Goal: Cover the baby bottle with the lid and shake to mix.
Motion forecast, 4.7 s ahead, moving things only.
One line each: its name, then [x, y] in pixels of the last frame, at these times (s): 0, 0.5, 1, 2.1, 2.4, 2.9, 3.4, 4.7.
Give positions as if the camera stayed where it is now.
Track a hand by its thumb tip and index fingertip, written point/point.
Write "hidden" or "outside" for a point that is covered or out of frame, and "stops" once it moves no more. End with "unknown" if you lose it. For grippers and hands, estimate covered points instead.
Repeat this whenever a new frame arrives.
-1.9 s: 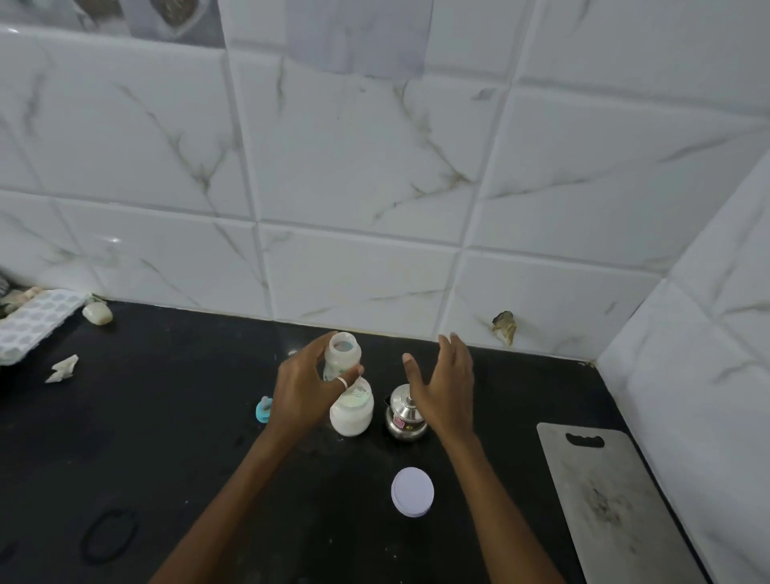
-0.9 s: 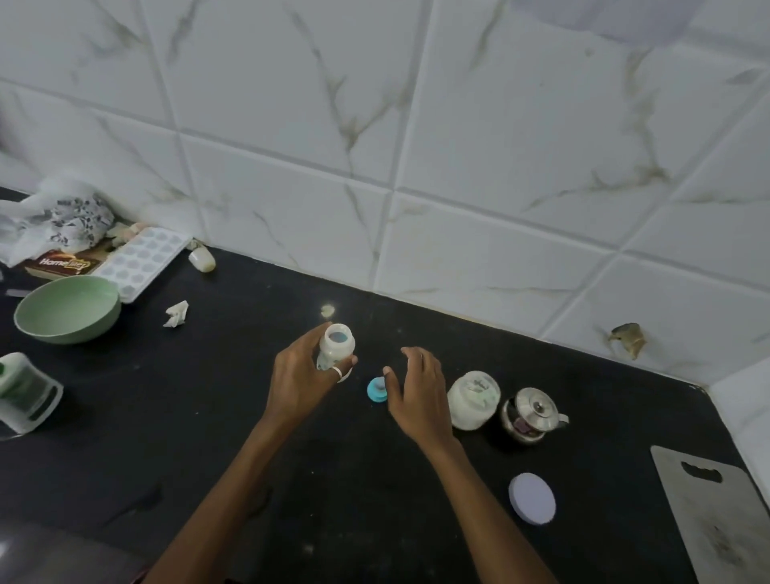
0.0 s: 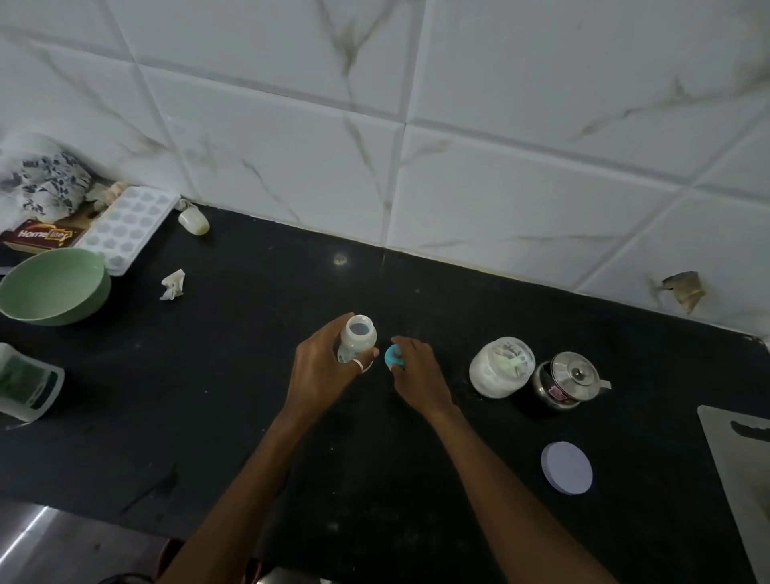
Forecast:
clear baby bottle: [356, 340] [392, 317] [529, 261] [550, 282] [555, 287] [552, 285] [555, 288] [561, 274]
blue bottle lid with teat: [393, 356] [438, 318] [604, 194] [586, 228] [587, 230] [580, 231] [579, 231] [584, 213]
left hand: [375, 355]/[360, 319] [412, 332]/[400, 296] [565, 269]/[529, 208] [594, 282]/[556, 237] [604, 284]/[566, 231] [600, 282]/[559, 231] [600, 285]/[562, 231] [596, 270]/[568, 208]
right hand: [395, 369]/[396, 337] [439, 333]/[443, 293] [593, 217]/[607, 143] [556, 227]/[604, 190] [580, 247]/[589, 160] [568, 254]/[581, 198] [566, 263]/[572, 190] [561, 233]/[595, 182]

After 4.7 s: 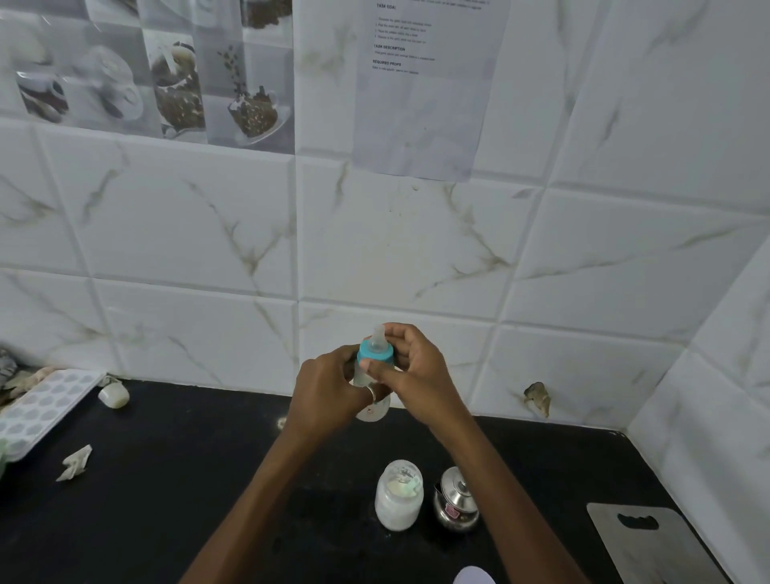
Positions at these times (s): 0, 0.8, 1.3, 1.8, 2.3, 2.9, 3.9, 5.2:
clear baby bottle: [373, 390] [379, 398] [378, 403] [377, 399] [384, 391] [382, 388] [380, 343] [385, 322]
blue bottle lid with teat: [375, 349] [381, 355] [383, 365] [387, 369] [387, 355] [389, 352] [410, 300] [421, 289]
left hand: [390, 384]/[372, 347] [396, 391]/[389, 354] [387, 395]/[378, 367] [385, 385]/[380, 368] [396, 380]/[377, 343] [388, 384]/[375, 338] [326, 298]/[324, 291] [327, 308]/[324, 303]
right hand: [362, 363]/[378, 331] [373, 369]/[373, 332] [368, 373]/[387, 343] [367, 369]/[392, 345] [362, 366]/[387, 341] [366, 362]/[380, 346] [404, 297]/[391, 299] [420, 285]/[399, 286]

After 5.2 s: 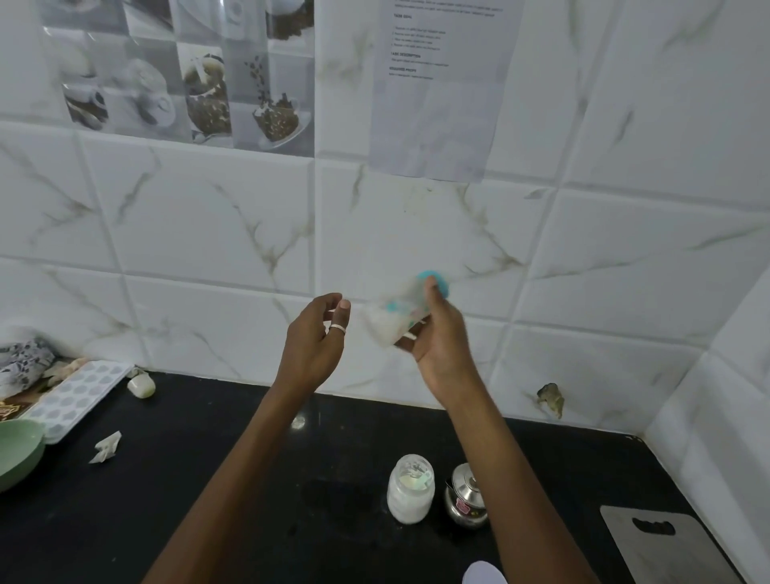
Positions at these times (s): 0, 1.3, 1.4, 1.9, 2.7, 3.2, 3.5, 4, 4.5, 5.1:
clear baby bottle: [398, 315] [453, 284] [429, 294] [387, 318] [379, 309] [409, 298] [390, 304] [404, 284] [465, 268] [407, 296]
blue bottle lid with teat: [433, 284] [495, 281] [471, 284] [424, 288] [417, 279] [447, 274] [428, 272] [443, 261] [508, 271] [446, 265]
right hand: [432, 280]/[412, 281] [487, 269]/[459, 262] [459, 273]/[434, 272] [422, 284]/[405, 282] [413, 273]/[396, 277] [449, 269]/[426, 265] [427, 267]/[405, 268] [442, 258]/[419, 254] [497, 258]/[470, 249] [450, 262]/[427, 261]

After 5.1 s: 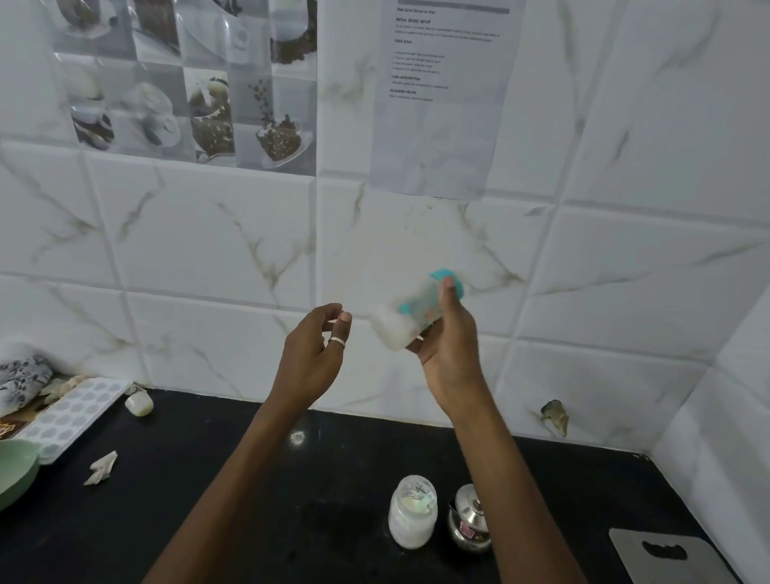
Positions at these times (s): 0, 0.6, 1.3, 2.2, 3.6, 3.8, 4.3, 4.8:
clear baby bottle: [409, 315] [467, 288] [451, 299] [402, 340] [435, 315] [392, 341] [431, 307] [429, 300]
blue bottle lid with teat: [448, 284] [513, 290] [493, 290] [431, 297] [469, 288] [420, 302] [469, 280] [468, 270]
right hand: [452, 281]/[429, 279] [502, 277]/[472, 267] [482, 279]/[457, 270] [427, 293]/[415, 290] [468, 284]/[447, 279] [418, 302]/[406, 295] [466, 278]/[443, 273] [463, 268]/[443, 261]

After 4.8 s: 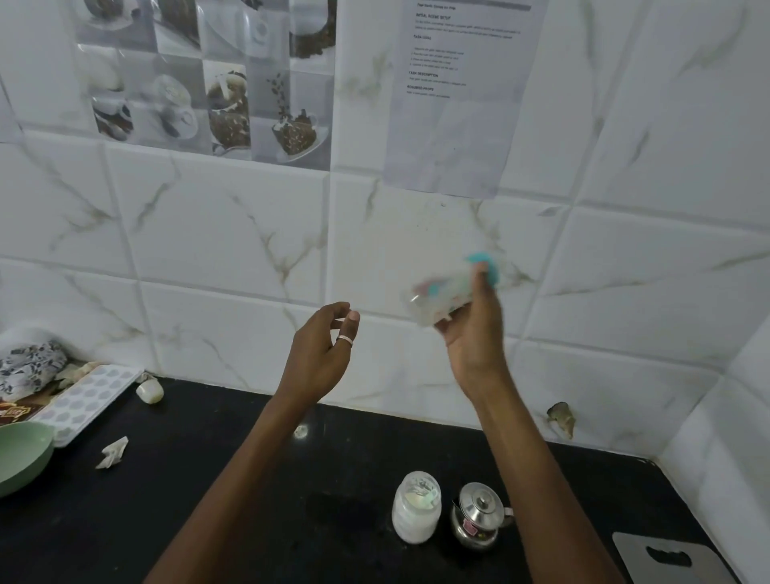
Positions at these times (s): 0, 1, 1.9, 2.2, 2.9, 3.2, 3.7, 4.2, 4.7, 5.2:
clear baby bottle: [442, 297] [470, 287] [413, 326] [437, 302] [438, 299] [477, 283] [410, 322] [403, 332] [376, 370] [350, 466]
blue bottle lid with teat: [482, 269] [517, 273] [443, 288] [476, 273] [479, 275] [524, 274] [444, 284] [437, 298] [391, 333] [358, 436]
left hand: [353, 311]/[349, 305] [347, 310]/[343, 304] [354, 311]/[349, 304] [349, 309]/[346, 302] [350, 312]/[346, 305] [348, 311]/[345, 305] [351, 313]/[348, 306] [353, 313]/[351, 305] [373, 361]/[376, 332] [344, 480]/[355, 432]
right hand: [478, 267]/[457, 259] [503, 266]/[482, 255] [442, 280]/[432, 280] [477, 269]/[454, 267] [475, 271]/[454, 268] [511, 265]/[486, 251] [434, 278]/[426, 278] [424, 298]/[422, 288] [374, 338]/[387, 328] [342, 446]/[359, 428]

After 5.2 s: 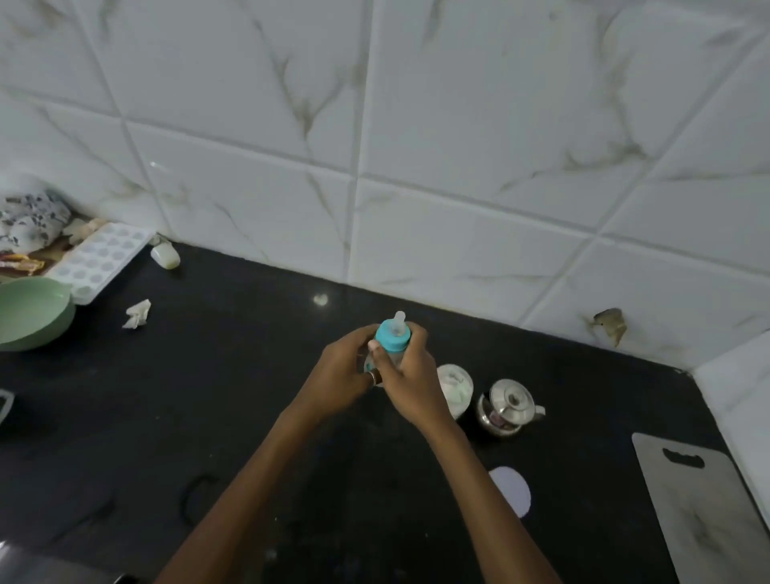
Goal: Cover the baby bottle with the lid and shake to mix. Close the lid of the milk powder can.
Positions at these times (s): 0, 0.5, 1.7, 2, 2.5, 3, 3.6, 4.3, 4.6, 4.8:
clear baby bottle: [383, 361] [372, 386] stops
blue bottle lid with teat: [393, 332] [377, 365] [372, 372] stops
round lavender jar lid: [510, 491] [510, 491] [510, 491] [510, 491] [510, 491] [508, 495] [498, 430] [449, 384] stops
left hand: [375, 374]/[391, 328] [373, 388]/[379, 356] [364, 424]/[340, 373] [407, 473]/[388, 416] [494, 526]/[478, 459] [488, 528]/[474, 461] [461, 454]/[428, 401] [451, 412]/[442, 371] [452, 418]/[439, 370] [451, 419]/[441, 368]
right hand: [375, 342]/[395, 324] [362, 378]/[379, 356] [361, 406]/[395, 381] [415, 449]/[435, 420] [499, 503]/[522, 472] [490, 509]/[507, 468] [481, 446]/[504, 403] [453, 400]/[437, 361] [448, 401]/[437, 364] [434, 390]/[452, 365]

